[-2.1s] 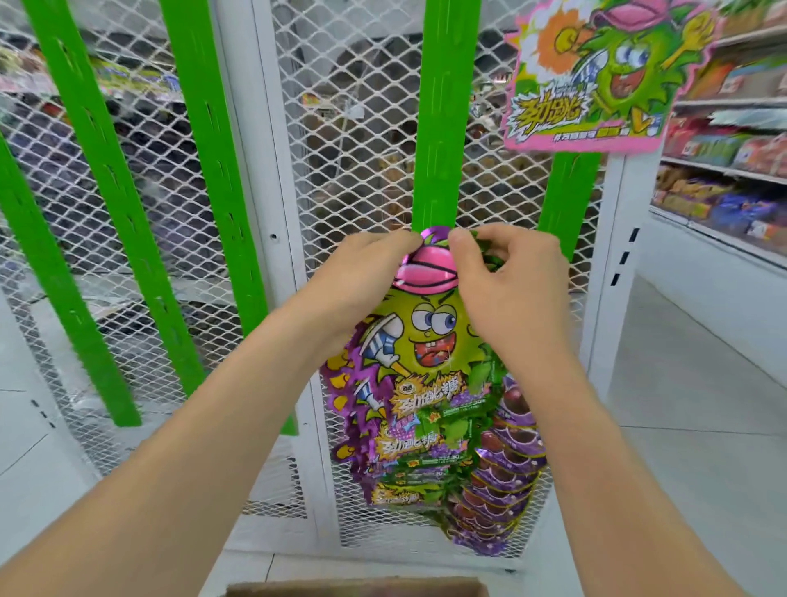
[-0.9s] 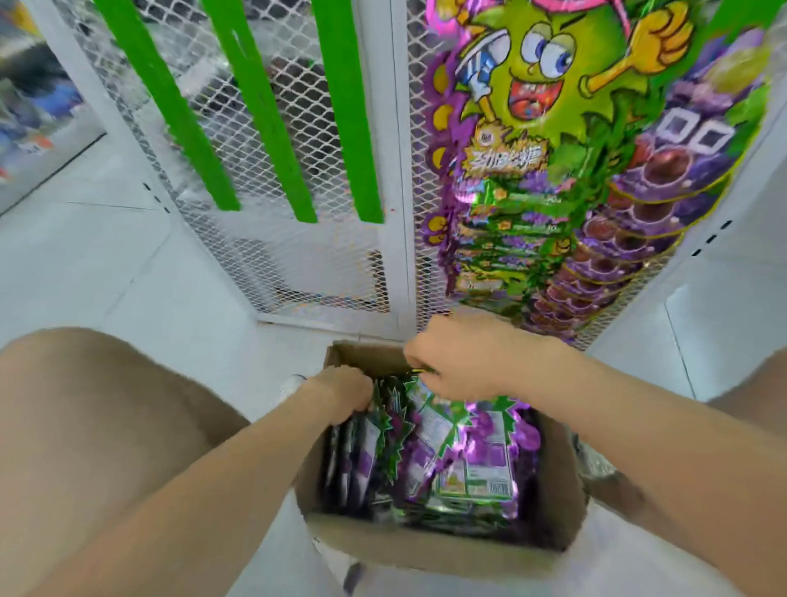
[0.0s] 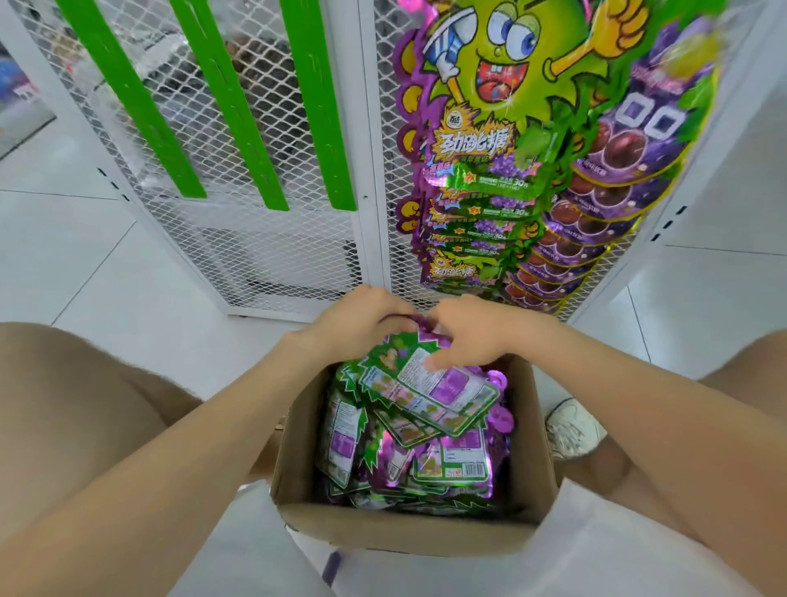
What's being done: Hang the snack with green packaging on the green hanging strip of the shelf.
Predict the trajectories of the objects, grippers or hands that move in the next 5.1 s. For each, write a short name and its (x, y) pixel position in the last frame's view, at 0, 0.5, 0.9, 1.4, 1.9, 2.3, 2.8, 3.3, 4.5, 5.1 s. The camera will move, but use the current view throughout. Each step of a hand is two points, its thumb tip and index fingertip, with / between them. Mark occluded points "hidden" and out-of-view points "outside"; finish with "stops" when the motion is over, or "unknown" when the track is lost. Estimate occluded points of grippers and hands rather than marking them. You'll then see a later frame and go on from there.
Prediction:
green cartoon candy packet: hidden (403, 324) (440, 266) (501, 116) (544, 20) (540, 57) (543, 20) (516, 72) (512, 10) (512, 10)
green cartoon candy packet: (424, 384) (397, 402) (397, 402) hidden hidden hidden hidden hidden (404, 400) (414, 328)
left hand: (413, 323)/(417, 328) (391, 295)/(396, 298) (398, 182)/(416, 195) outside outside outside outside outside (410, 337)/(407, 336) (385, 239)/(377, 281)
right hand: (424, 363)/(454, 339) (426, 403)/(415, 301) (453, 227)/(465, 228) outside outside outside outside outside (462, 341)/(464, 341) (436, 311)/(466, 317)

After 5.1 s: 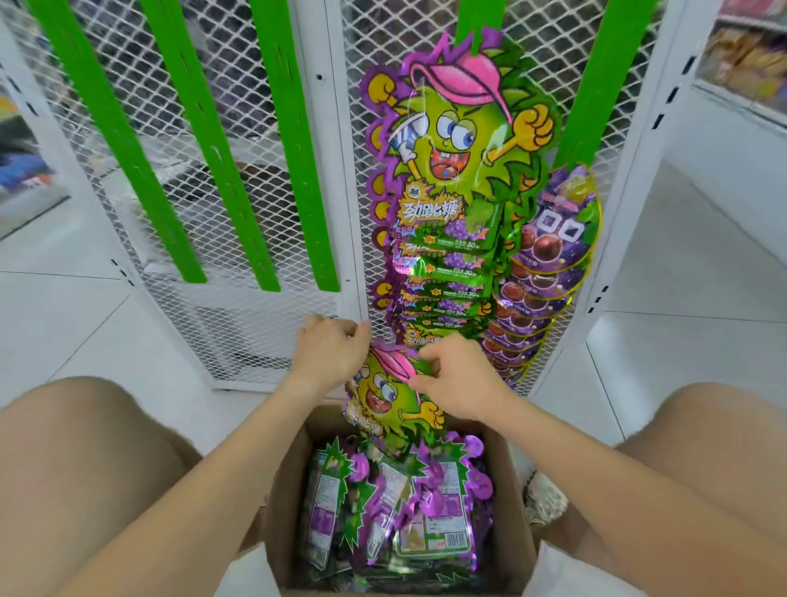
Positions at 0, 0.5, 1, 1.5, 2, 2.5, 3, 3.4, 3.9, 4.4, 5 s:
green cartoon candy packet: (391, 396) (424, 279) (487, 106) (488, 98) (481, 93) (459, 118) stops
green cartoon candy packet: hidden hidden hidden hidden hidden hidden (336, 507) (338, 483) (361, 383) (377, 332) (348, 351)
left hand: (364, 318)/(358, 355) (390, 162)/(396, 150) outside outside outside (430, 75)/(434, 2) (341, 449)/(370, 443) (352, 437)/(353, 426) (340, 339)/(339, 342) (338, 242)/(300, 225) (341, 268)/(305, 294)
right hand: (409, 380)/(434, 384) (454, 208)/(453, 173) outside outside outside (489, 75)/(500, 47) (435, 397)/(435, 395) (411, 415)/(415, 412) (380, 399)/(384, 377) (379, 292)/(378, 279) (353, 305)/(358, 307)

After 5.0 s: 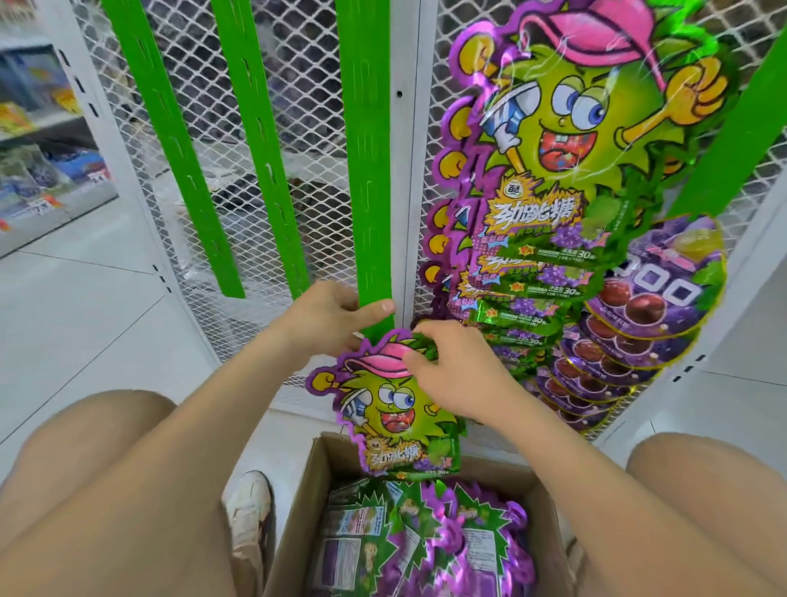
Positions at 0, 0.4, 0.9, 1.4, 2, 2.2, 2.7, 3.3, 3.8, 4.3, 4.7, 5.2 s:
green cartoon candy packet: (398, 409) (387, 415) (386, 440) (398, 477) (396, 433) (387, 429) (384, 431) (362, 349) stops
green cartoon candy packet: hidden hidden hidden hidden hidden hidden hidden (358, 566) (373, 531) (398, 474) (398, 399) (420, 401)
left hand: (394, 303)/(350, 328) (390, 312)/(352, 341) (385, 328)/(362, 368) (391, 341)/(379, 373) (397, 349)/(374, 369) (394, 344)/(375, 366) (382, 337)/(367, 366) (372, 505)/(396, 487) (379, 479)/(387, 475) (428, 445)/(429, 428) (386, 298)/(344, 258) (402, 282)/(379, 276)
right hand: (404, 348)/(408, 349) (391, 346)/(410, 367) (385, 360)/(405, 365) (376, 389)/(405, 383) (408, 370)/(423, 381) (391, 363)/(412, 383) (376, 374)/(396, 394) (428, 457)/(443, 450) (429, 481)/(461, 493) (419, 392)/(407, 390) (427, 372)/(418, 356) (437, 372)/(426, 353)

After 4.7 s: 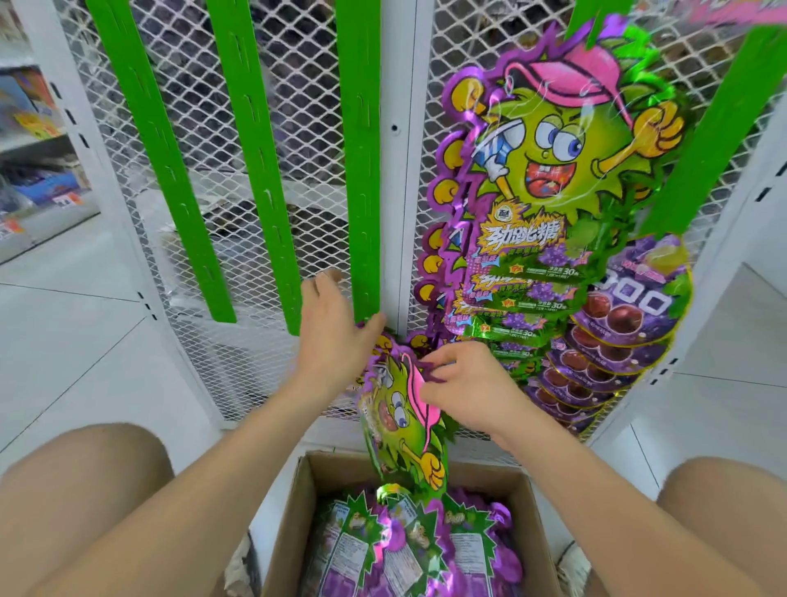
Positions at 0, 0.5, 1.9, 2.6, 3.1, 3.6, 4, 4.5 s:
green cartoon candy packet: (403, 418) (423, 420) (389, 435) (373, 369) (373, 369) (373, 369) (373, 369) hidden
green cartoon candy packet: hidden hidden hidden (396, 575) (392, 574) (385, 507) (395, 440) (398, 369)
left hand: (382, 319)/(339, 282) (397, 303)/(374, 298) (380, 317)/(372, 356) (370, 523)/(391, 502) (366, 541)/(389, 512) (392, 454)/(389, 432) (364, 369)/(339, 376) (363, 278)/(359, 250)
right hand: (427, 390)/(418, 375) (435, 389)/(423, 372) (390, 358)/(399, 341) (442, 481)/(436, 483) (455, 508)/(454, 507) (397, 522)/(402, 469) (435, 415)/(427, 400) (414, 315)/(420, 306)

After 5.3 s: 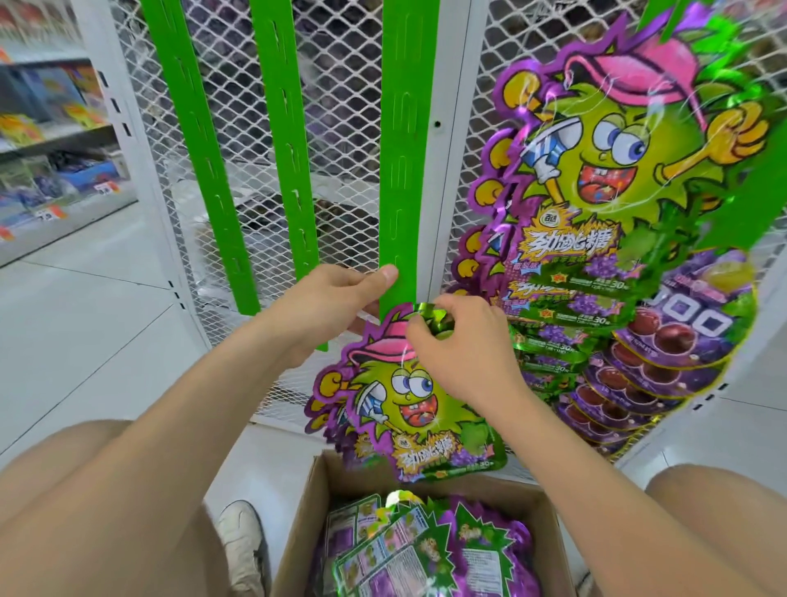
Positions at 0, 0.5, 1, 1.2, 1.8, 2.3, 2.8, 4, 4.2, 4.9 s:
green cartoon candy packet: (416, 400) (423, 388) (412, 367) (408, 335) (408, 335) (408, 335) (408, 335) hidden hidden hidden
green cartoon candy packet: (391, 560) (391, 560) (391, 560) (391, 560) (391, 560) (379, 571) (415, 406) (398, 353) (404, 355) (403, 343)
left hand: (401, 261)/(390, 307) (422, 263)/(404, 302) (398, 310)/(385, 293) (405, 386)/(406, 362) outside/(475, 551) (403, 517)/(426, 517) (402, 353)/(389, 318) (381, 221)/(365, 279) (381, 212)/(360, 275) (381, 223)/(391, 267)
right hand: (416, 313)/(440, 341) (425, 296)/(449, 326) (434, 328)/(442, 318) (446, 386)/(442, 387) (494, 488)/(498, 479) (501, 496)/(511, 500) (450, 364)/(459, 376) (416, 252)/(425, 287) (410, 274)/(418, 299) (410, 240)/(418, 269)

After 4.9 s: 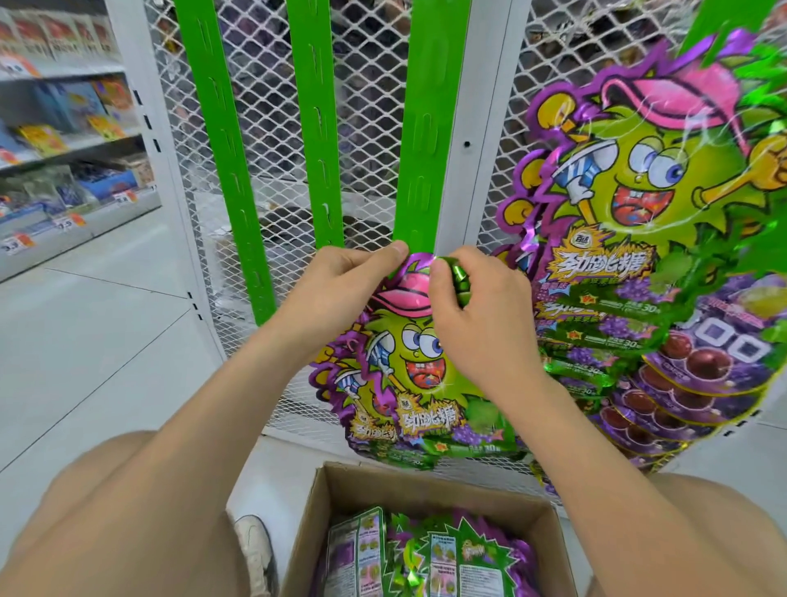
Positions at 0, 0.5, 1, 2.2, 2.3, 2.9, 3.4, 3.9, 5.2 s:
green cartoon candy packet: (428, 363) (421, 376) (422, 336) stops
green cartoon candy packet: (465, 572) (465, 572) (465, 572) outside (465, 579) (598, 264) (711, 124) (684, 156) (621, 240)
left hand: (410, 242)/(417, 286) (409, 244)/(369, 301) (398, 376)/(399, 357) (497, 532)/(479, 517) (503, 532)/(488, 517) (593, 134)/(614, 95) outside outside (466, 593)/(419, 535)
right hand: (438, 259)/(445, 288) (433, 279)/(446, 311) (446, 424)/(443, 428) (470, 493)/(487, 513) (486, 505)/(492, 504) (733, 183)/(733, 151) outside outside (520, 539)/(517, 531)

